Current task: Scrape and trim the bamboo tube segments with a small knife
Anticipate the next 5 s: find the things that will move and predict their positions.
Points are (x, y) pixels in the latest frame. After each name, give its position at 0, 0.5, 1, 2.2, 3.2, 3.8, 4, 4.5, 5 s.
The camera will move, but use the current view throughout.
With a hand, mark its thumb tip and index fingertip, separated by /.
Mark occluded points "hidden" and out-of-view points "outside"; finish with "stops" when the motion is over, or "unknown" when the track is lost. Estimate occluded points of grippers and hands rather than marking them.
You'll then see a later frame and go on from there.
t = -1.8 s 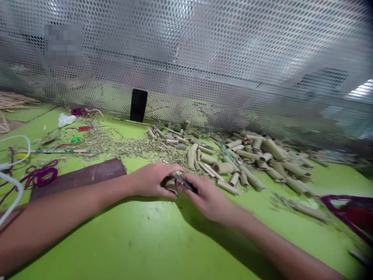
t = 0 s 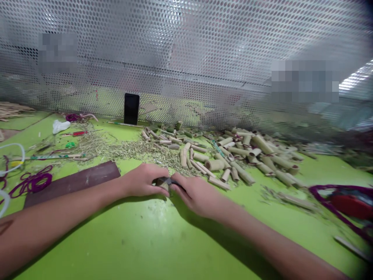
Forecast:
short green bamboo tube segment: (164, 187) (163, 187) (162, 184) (164, 179) (189, 171) (189, 174) (186, 183) (174, 183) (157, 158)
small knife with red and black handle: (176, 184) (178, 186) (181, 188) (192, 170) (206, 186) (204, 186) (201, 189) (196, 170) (184, 180)
left hand: (175, 199)/(163, 186) (174, 198)/(167, 187) (171, 197)/(175, 172) (173, 192)/(174, 168) unknown
right hand: (171, 185)/(172, 191) (172, 187)/(172, 193) (174, 189)/(167, 189) (181, 169)/(181, 173) (187, 160)/(185, 165) (181, 169)/(183, 167) (174, 182)/(177, 171) (183, 168)/(182, 170) (179, 181)/(176, 179)

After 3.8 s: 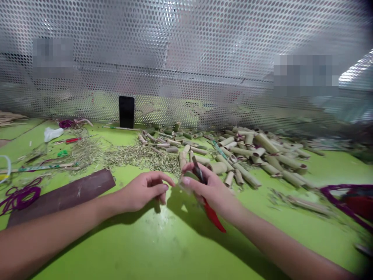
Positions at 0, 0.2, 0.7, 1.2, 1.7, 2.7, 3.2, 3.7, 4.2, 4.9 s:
short green bamboo tube segment: (188, 180) (185, 191) (172, 191) (153, 164) (144, 167) (153, 175) (157, 188) (163, 190) (163, 191) (163, 196)
small knife with red and black handle: (205, 194) (202, 198) (195, 175) (184, 186) (183, 187) (184, 188) (183, 187) (184, 187) (183, 185) (175, 192)
left hand: (171, 192)/(174, 189) (177, 214)/(179, 179) (176, 203)/(170, 183) (149, 156)/(156, 168) (144, 152)/(154, 168) (159, 172)/(158, 174) (167, 183)/(171, 183) (170, 191)/(171, 186) (167, 200)/(168, 185) (173, 202)/(171, 188)
right hand: (178, 176)/(181, 173) (172, 191)/(175, 178) (181, 174)/(181, 175) (178, 188)/(176, 185) (178, 188)/(176, 184) (179, 188)/(177, 186) (179, 188)/(176, 186) (179, 188)/(176, 187) (178, 187)/(177, 187) (172, 192)/(173, 195)

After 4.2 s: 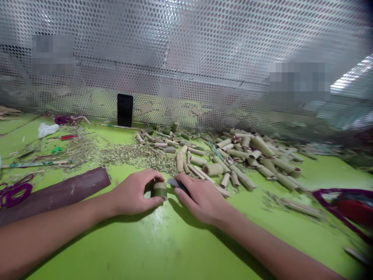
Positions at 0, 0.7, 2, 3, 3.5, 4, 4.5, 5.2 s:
short green bamboo tube segment: (160, 191) (159, 195) (158, 201) (157, 199) stops
small knife with red and black handle: (180, 185) (171, 192) (168, 194) (166, 198) (169, 199) (166, 196) (171, 208) (166, 195)
left hand: (163, 199)/(164, 185) (169, 202)/(167, 187) (161, 182)/(155, 189) (162, 190)/(149, 194) (163, 190)/(150, 193) (161, 188)/(149, 194) (160, 189)/(150, 194) (164, 188)/(147, 192)
right hand: (174, 187)/(173, 187) (168, 192)/(169, 195) (168, 196)/(167, 198) (166, 198)/(171, 205) (169, 198)/(171, 204) (166, 196)/(170, 203) (171, 206)/(173, 212) (166, 197)/(169, 202)

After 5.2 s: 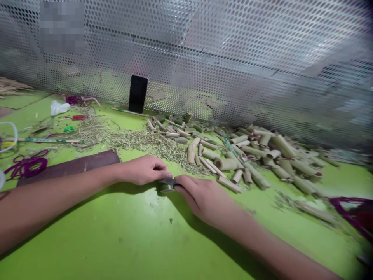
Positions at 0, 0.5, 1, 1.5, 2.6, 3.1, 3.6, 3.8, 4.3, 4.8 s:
small knife with red and black handle: (175, 184) (181, 187) (176, 187) (178, 185) (181, 191) (176, 188) (181, 194) (176, 187) (174, 186) (179, 196)
right hand: (176, 186)/(178, 191) (181, 190)/(182, 195) (176, 190)/(179, 197) (180, 186)/(180, 190) (180, 192)/(181, 198) (176, 189)/(177, 194) (182, 194)/(181, 198) (179, 185)/(179, 191) (174, 187)/(176, 191) (179, 194)/(180, 199)

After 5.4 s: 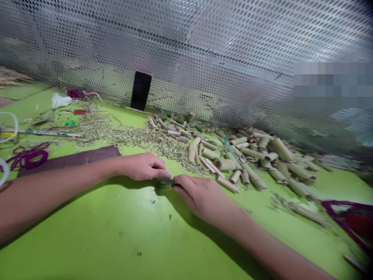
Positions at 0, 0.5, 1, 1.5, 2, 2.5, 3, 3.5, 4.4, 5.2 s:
small knife with red and black handle: (174, 183) (177, 187) (174, 186) (176, 185) (171, 182) (174, 188) (171, 186) (180, 187) (172, 200) (172, 184)
right hand: (174, 184)/(176, 190) (177, 188)/(179, 193) (172, 187)/(177, 194) (178, 184)/(176, 189) (173, 183)/(174, 190) (174, 190)/(178, 196) (169, 188)/(174, 194) (181, 187)/(178, 191) (174, 195)/(177, 203) (172, 185)/(172, 190)

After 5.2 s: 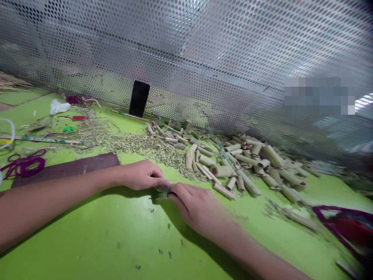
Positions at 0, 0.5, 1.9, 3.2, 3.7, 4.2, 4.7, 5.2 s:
small knife with red and black handle: (171, 191) (175, 196) (173, 198) (174, 197) (172, 193) (174, 194) (184, 196) (175, 193)
left hand: (174, 186)/(150, 184) (171, 188)/(151, 188) (169, 190)/(154, 192) (168, 188)/(153, 190) stops
right hand: (171, 192)/(171, 197) (176, 198)/(177, 205) (170, 199)/(175, 205) (173, 200)/(175, 204) (173, 194)/(173, 195) (175, 196)/(176, 200) (183, 199)/(180, 201) (176, 195)/(175, 194)

